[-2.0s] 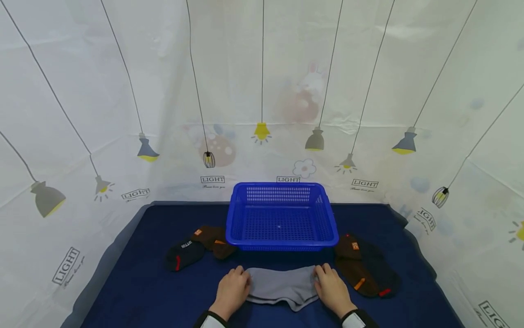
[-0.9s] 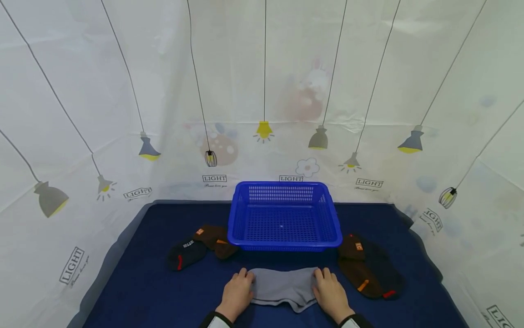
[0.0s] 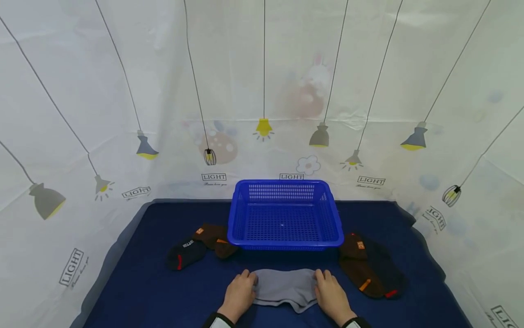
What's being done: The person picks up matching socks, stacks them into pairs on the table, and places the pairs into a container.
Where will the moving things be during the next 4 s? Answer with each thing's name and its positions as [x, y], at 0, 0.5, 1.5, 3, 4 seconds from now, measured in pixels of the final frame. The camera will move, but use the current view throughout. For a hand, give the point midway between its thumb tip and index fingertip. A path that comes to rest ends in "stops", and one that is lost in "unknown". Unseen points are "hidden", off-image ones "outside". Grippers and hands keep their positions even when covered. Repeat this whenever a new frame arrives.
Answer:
gray sock: [285, 285] [286, 283] [290, 250] [286, 214] [284, 217]
gray sock: [285, 301] [286, 300] [288, 267] [285, 229] [283, 231]
left hand: [254, 282] [253, 280] [254, 249] [258, 211] [262, 209]
right hand: [313, 279] [315, 276] [323, 244] [313, 206] [303, 206]

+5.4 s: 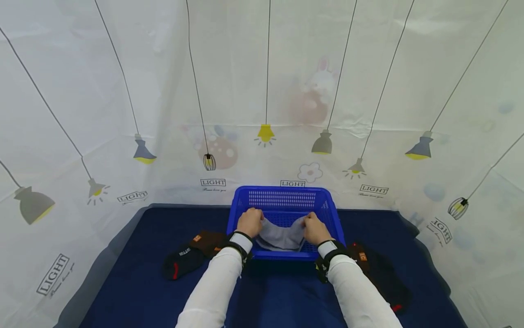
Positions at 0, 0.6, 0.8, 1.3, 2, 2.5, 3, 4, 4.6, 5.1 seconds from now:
left hand: [262, 219] [259, 224] [260, 228] [265, 225] [263, 235] [260, 259] [254, 279] [231, 249] stops
right hand: [303, 224] [308, 231] [307, 231] [306, 226] [299, 237] [298, 262] [298, 273] [295, 283] stops

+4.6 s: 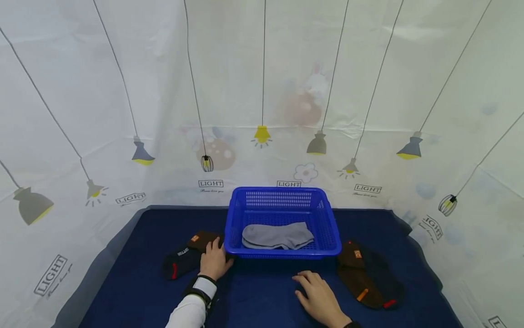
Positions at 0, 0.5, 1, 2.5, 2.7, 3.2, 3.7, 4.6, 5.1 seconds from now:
brown sock with orange marks: [201, 241] [202, 240] [201, 242] [241, 275] [246, 276] [262, 279] [277, 281] [282, 285] [279, 288]
left hand: [232, 247] [229, 246] [226, 242] [250, 279] [255, 281] [270, 285] [283, 289] [282, 291] [274, 301]
right hand: [293, 280] [292, 278] [291, 280] [292, 280] [294, 280] [297, 280] [302, 280] [294, 272] [283, 267]

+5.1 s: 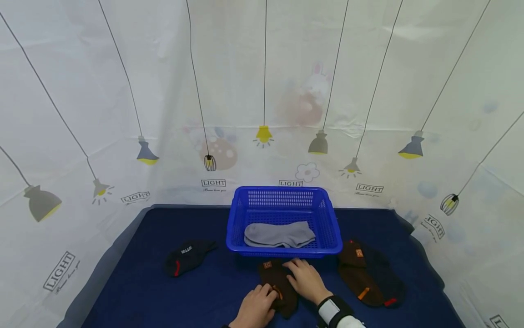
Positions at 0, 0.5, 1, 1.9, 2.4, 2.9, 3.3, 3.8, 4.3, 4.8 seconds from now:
left hand: [275, 299] [275, 296] [265, 295] [259, 291] [259, 285] [263, 287] [257, 288] [250, 282] stops
right hand: [285, 266] [281, 271] [286, 274] [299, 285] [303, 269] [299, 269] [305, 272] [314, 274] [315, 276] [313, 283]

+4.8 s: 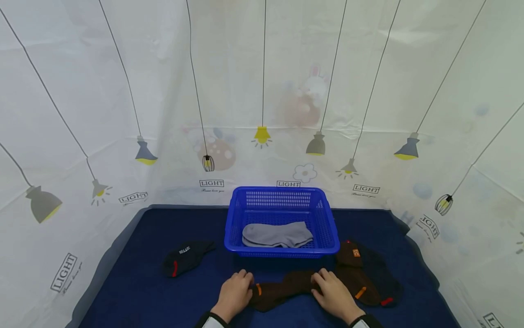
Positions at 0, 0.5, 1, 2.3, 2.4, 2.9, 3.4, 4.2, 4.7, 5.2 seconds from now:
brown sock with orange marks: [282, 290] [281, 290] [281, 290] [282, 303] [282, 300] [280, 290] [281, 288] [281, 288] [281, 297] [280, 296]
left hand: [251, 283] [252, 284] [250, 282] [250, 291] [250, 288] [248, 279] [247, 281] [249, 287] [245, 292] [244, 287]
right hand: [310, 282] [310, 285] [312, 279] [312, 278] [311, 274] [307, 266] [309, 266] [311, 278] [313, 285] [312, 284]

